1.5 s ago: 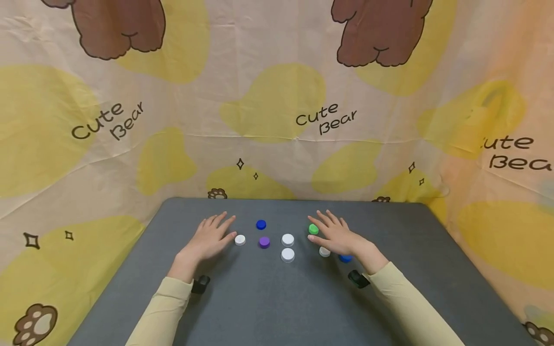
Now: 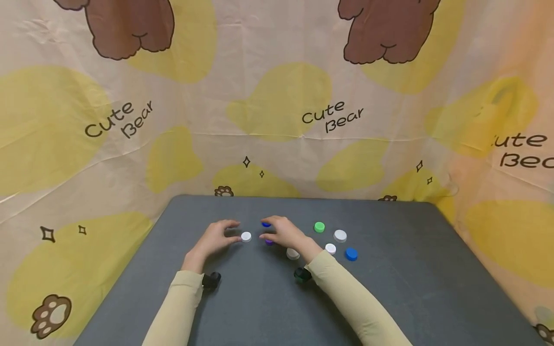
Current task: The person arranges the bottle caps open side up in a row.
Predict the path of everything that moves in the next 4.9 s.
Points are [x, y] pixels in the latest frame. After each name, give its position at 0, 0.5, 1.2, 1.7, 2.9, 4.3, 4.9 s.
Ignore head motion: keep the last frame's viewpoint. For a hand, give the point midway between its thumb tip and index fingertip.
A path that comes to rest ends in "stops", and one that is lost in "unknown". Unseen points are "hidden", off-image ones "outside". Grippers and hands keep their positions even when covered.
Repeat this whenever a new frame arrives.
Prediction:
small white bottle cap: [246, 235] [246, 235] [246, 236] [245, 236] [245, 235] [244, 249] [239, 254]
left hand: [237, 231] [239, 236] [242, 238] [242, 238] [242, 237] [240, 250] [235, 253]
right hand: [257, 229] [252, 232] [246, 238] [245, 239] [243, 238] [243, 250] [239, 254]

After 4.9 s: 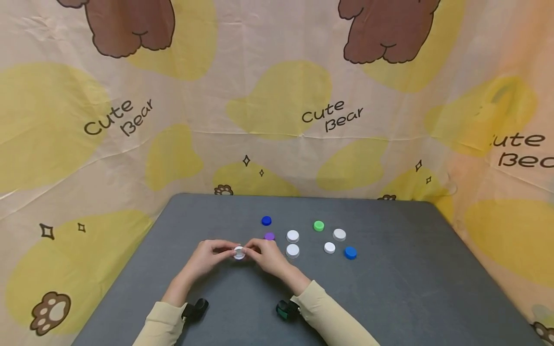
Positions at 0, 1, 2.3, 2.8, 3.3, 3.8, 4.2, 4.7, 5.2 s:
small white bottle cap: [239, 253] [235, 253] [228, 259] [223, 261] [220, 262] [217, 265] [215, 266] stops
left hand: [234, 252] [232, 254] [224, 260] [218, 262] [215, 265] [212, 266] stops
right hand: [238, 252] [235, 253] [226, 262] [223, 264] [220, 266] [217, 268] stops

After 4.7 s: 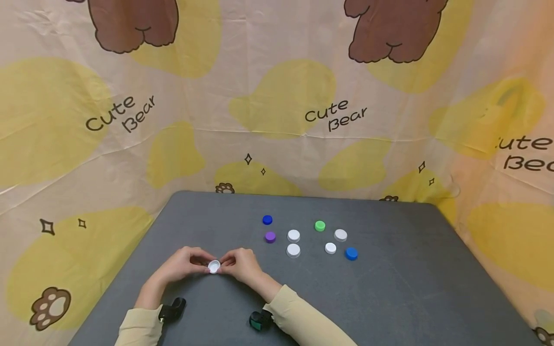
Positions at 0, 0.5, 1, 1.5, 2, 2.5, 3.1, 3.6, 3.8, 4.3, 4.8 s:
left hand: [209, 267] [209, 265] [228, 254] [249, 248] [268, 247] [280, 249] [287, 253] [288, 253] [288, 254] [287, 253] [282, 253]
right hand: [214, 268] [215, 268] [234, 257] [254, 247] [274, 244] [290, 244] [294, 251] [293, 253] [293, 254] [291, 254] [287, 254]

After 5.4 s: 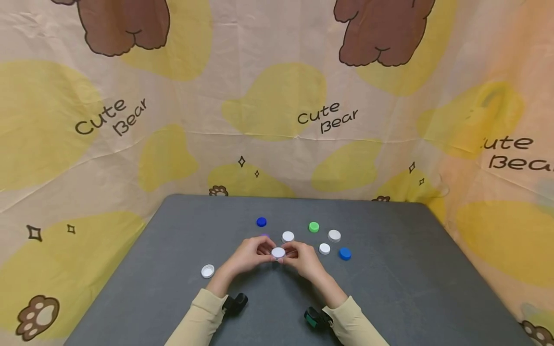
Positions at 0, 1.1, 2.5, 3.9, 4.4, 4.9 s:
large white bottle cap: [278, 253] [273, 251] [264, 254] [241, 258] [236, 264] [233, 269]
left hand: [272, 255] [267, 252] [262, 255] [235, 259] [231, 265] [228, 270]
right hand: [276, 256] [273, 252] [263, 251] [238, 261] [235, 267] [233, 272]

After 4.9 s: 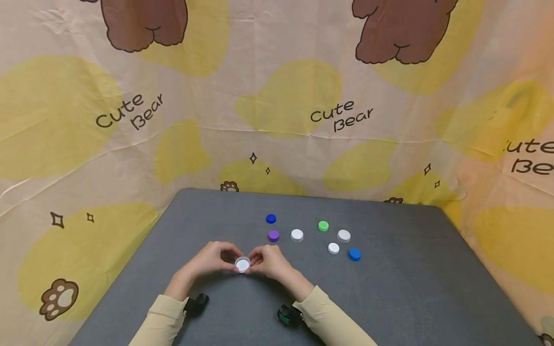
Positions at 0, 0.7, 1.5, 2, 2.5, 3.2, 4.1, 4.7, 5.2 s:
left hand: [238, 265] [236, 269] [234, 268] [243, 257] [257, 245] [267, 238] stops
right hand: [243, 267] [241, 271] [240, 270] [254, 260] [267, 251] [274, 243] stops

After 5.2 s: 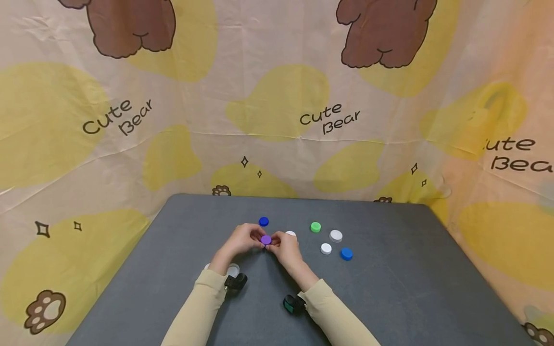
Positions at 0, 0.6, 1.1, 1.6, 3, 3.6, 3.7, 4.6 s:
purple bottle cap: [266, 239] [266, 244] [265, 249] [265, 252] [263, 252] stops
left hand: [261, 242] [262, 247] [260, 251] [260, 254] stops
right hand: [265, 244] [265, 248] [263, 252] stops

